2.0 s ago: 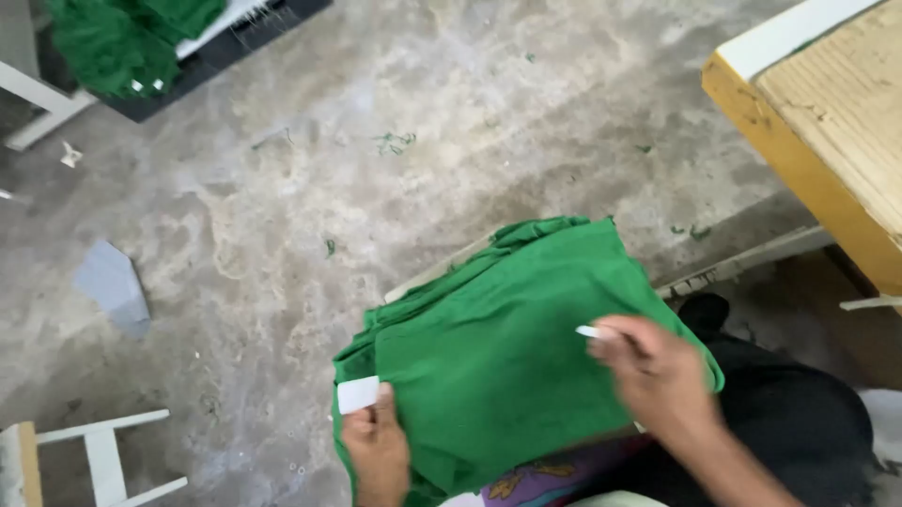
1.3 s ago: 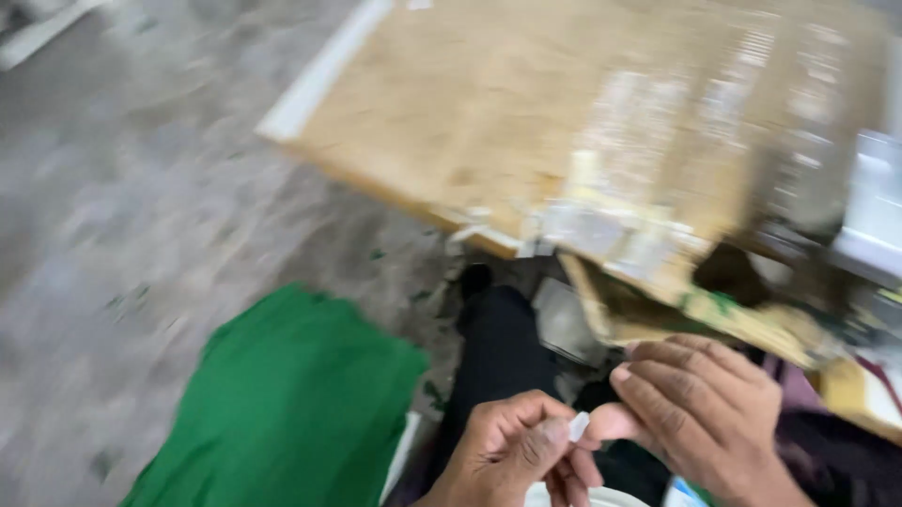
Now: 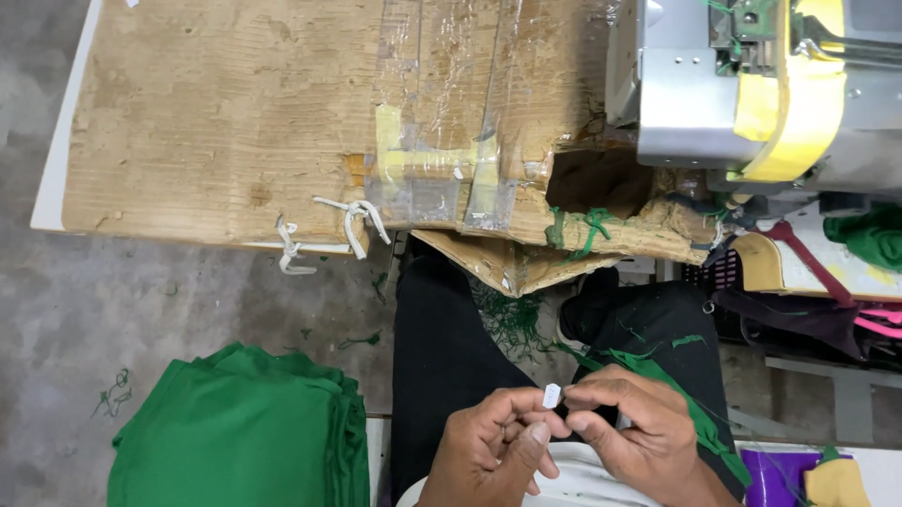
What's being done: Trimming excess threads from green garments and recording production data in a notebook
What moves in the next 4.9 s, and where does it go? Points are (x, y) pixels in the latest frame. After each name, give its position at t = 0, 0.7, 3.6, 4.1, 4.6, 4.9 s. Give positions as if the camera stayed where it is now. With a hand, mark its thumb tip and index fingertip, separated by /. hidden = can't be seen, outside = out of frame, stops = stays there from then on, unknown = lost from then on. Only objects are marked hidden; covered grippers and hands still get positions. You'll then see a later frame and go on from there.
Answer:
yellow thread snips: hidden hidden outside (881, 223) (751, 380) (572, 415)
small white label: (551, 396) (555, 402) hidden (497, 392) (532, 381) (537, 385)
right hand: (575, 418)/(571, 390) (582, 398)/(571, 373) outside unknown

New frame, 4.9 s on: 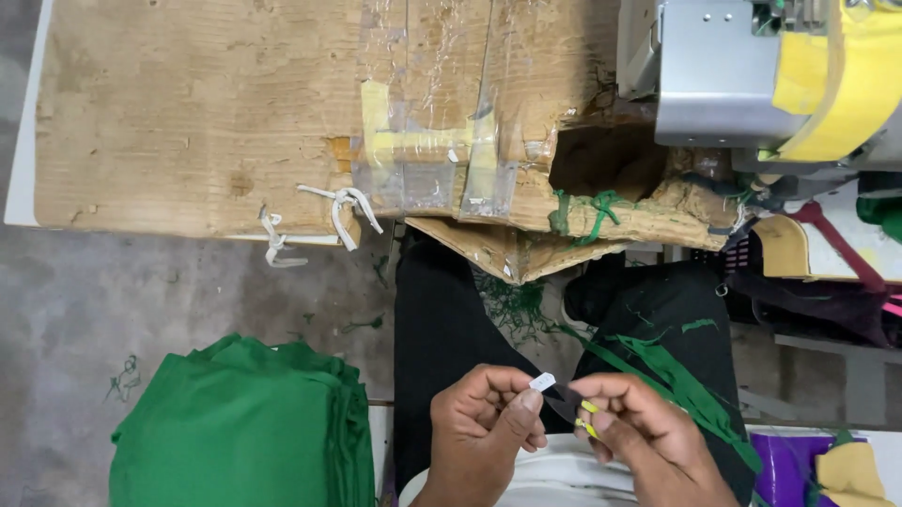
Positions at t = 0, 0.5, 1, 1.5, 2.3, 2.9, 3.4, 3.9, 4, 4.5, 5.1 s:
yellow thread snips: (578, 410) (586, 410) (578, 409) (578, 408) (612, 409) (613, 408) (601, 390) (521, 351) (489, 354) (433, 358) (445, 354)
small white label: (541, 382) (551, 389) (553, 390) (554, 387) (544, 415) (546, 418) (504, 399) hidden hidden hidden hidden
stack of green garments: (242, 427) (242, 427) (242, 427) (242, 427) (242, 427) (242, 427) (242, 427) (242, 427) (242, 427) outside outside
left hand: (535, 390)/(538, 391) (546, 394)/(549, 395) (546, 395)/(551, 396) (547, 395)/(551, 395) (548, 424)/(543, 423) (547, 428)/(545, 427) (499, 405)/(496, 421) (372, 439)/(330, 419) (343, 432)/(309, 416) outside (338, 499)/(309, 474)
right hand: (601, 408)/(576, 388) (571, 414)/(562, 388) (576, 415)/(566, 394) (576, 417)/(568, 393) (592, 421)/(579, 393) (595, 419)/(583, 393) (592, 399)/(586, 375) (526, 357)/(519, 337) (494, 362)/(488, 341) (446, 364)/(441, 342) (446, 360)/(441, 340)

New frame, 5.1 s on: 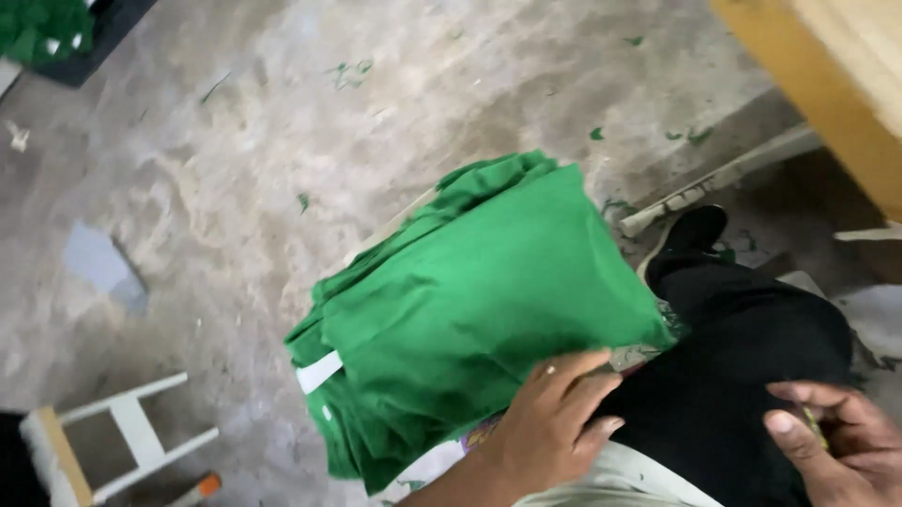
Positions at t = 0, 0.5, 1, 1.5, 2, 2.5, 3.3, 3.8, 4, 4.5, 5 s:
yellow thread snips: (810, 421) (766, 406) (766, 426) (420, 418) (407, 413) (409, 407) outside outside outside outside outside
small white label: (327, 413) (327, 413) (327, 413) (327, 413) (386, 395) (390, 393) outside outside outside outside outside
stack of green garments: (479, 310) (490, 297) (486, 296) (476, 304) (480, 291) (487, 289) (490, 272) stops
left hand: (612, 420)/(604, 375) (328, 426)/(317, 411) (329, 407)/(340, 405) (357, 430)/(352, 398) (384, 422)/(384, 410) (386, 420)/(384, 402) outside outside outside outside outside
right hand: (769, 410)/(776, 387) (725, 400)/(736, 375) (709, 411)/(719, 397) (402, 436)/(400, 417) (408, 412)/(391, 400) (415, 405)/(397, 397) outside outside outside outside outside

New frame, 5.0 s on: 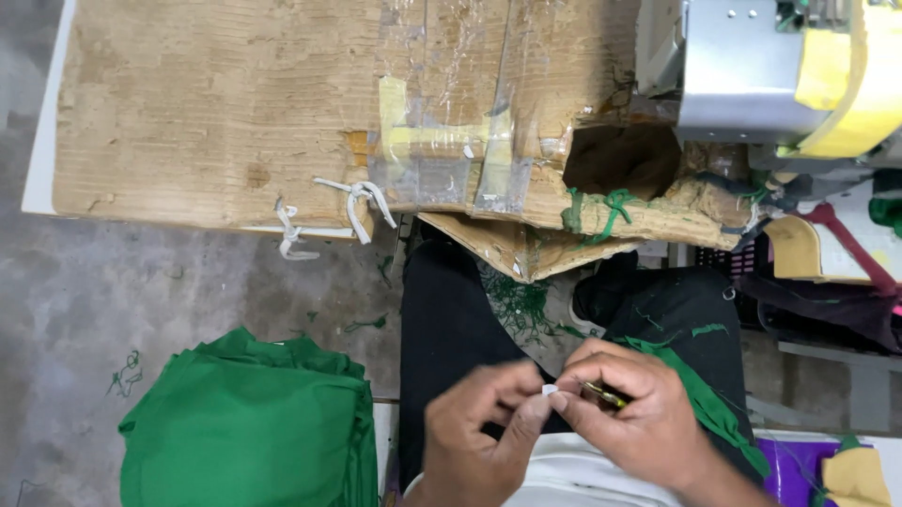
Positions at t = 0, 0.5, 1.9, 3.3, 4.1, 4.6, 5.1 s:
yellow thread snips: (603, 396) (630, 366) (564, 372) (598, 397) (600, 379) (598, 400) (603, 382)
small white label: (550, 390) (586, 374) (543, 359) (548, 394) (569, 399) (586, 402) (570, 371)
left hand: (541, 402)/(540, 376) (549, 381)/(551, 393) (547, 363)/(551, 374) (553, 404)/(547, 405) (557, 400)/(566, 364) (549, 407)/(545, 376) (544, 373)/(547, 369)
right hand: (551, 395)/(558, 394) (575, 385)/(575, 373) (572, 382)/(560, 367) (573, 410)/(563, 388) (560, 380)/(556, 365) (558, 407)/(568, 406) (592, 391)/(566, 350)

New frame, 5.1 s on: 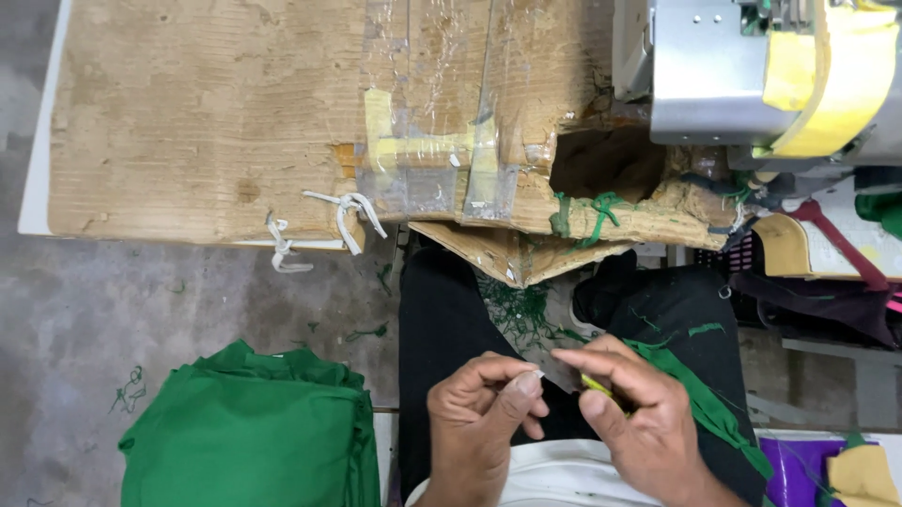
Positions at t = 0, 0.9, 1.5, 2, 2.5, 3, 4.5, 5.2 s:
yellow thread snips: (595, 384) (575, 384) (598, 342) outside outside stops
purple notebook: (796, 472) (796, 472) (796, 472) (796, 472) (796, 472) (796, 472) (801, 485) (812, 485)
small white label: (538, 373) (542, 365) (536, 359) (510, 346) hidden hidden hidden hidden
left hand: (536, 377)/(539, 373) (538, 369)/(543, 367) (522, 366)/(537, 359) (492, 374)/(505, 345) unknown
right hand: (583, 394)/(558, 353) (565, 390)/(560, 364) (609, 355)/(600, 337) outside outside (725, 440)/(719, 426) outside outside

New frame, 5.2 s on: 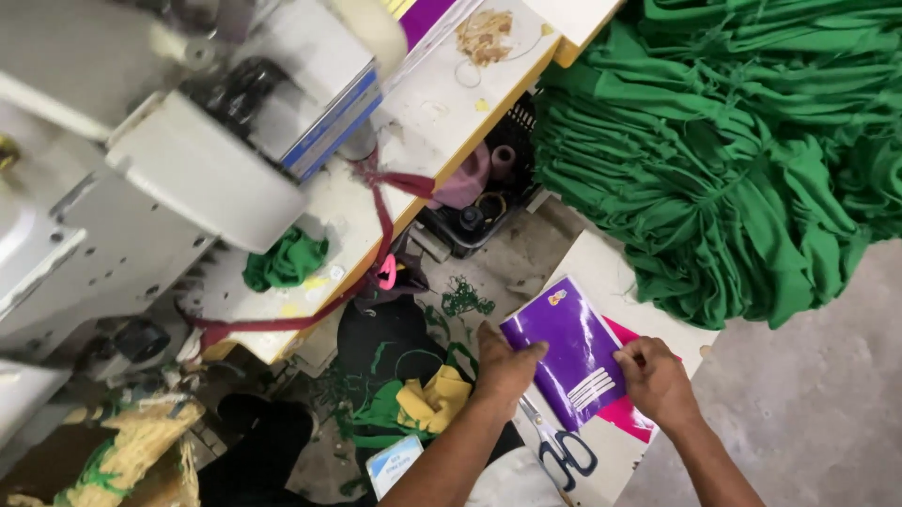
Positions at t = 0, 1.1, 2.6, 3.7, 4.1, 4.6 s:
purple notebook: (564, 352) outside outside outside outside outside
blue pen: hidden hidden outside outside outside (276, 447)
small white label: hidden hidden (356, 399) (184, 484) hidden hidden
left hand: (543, 345)/(477, 328) outside outside outside outside outside

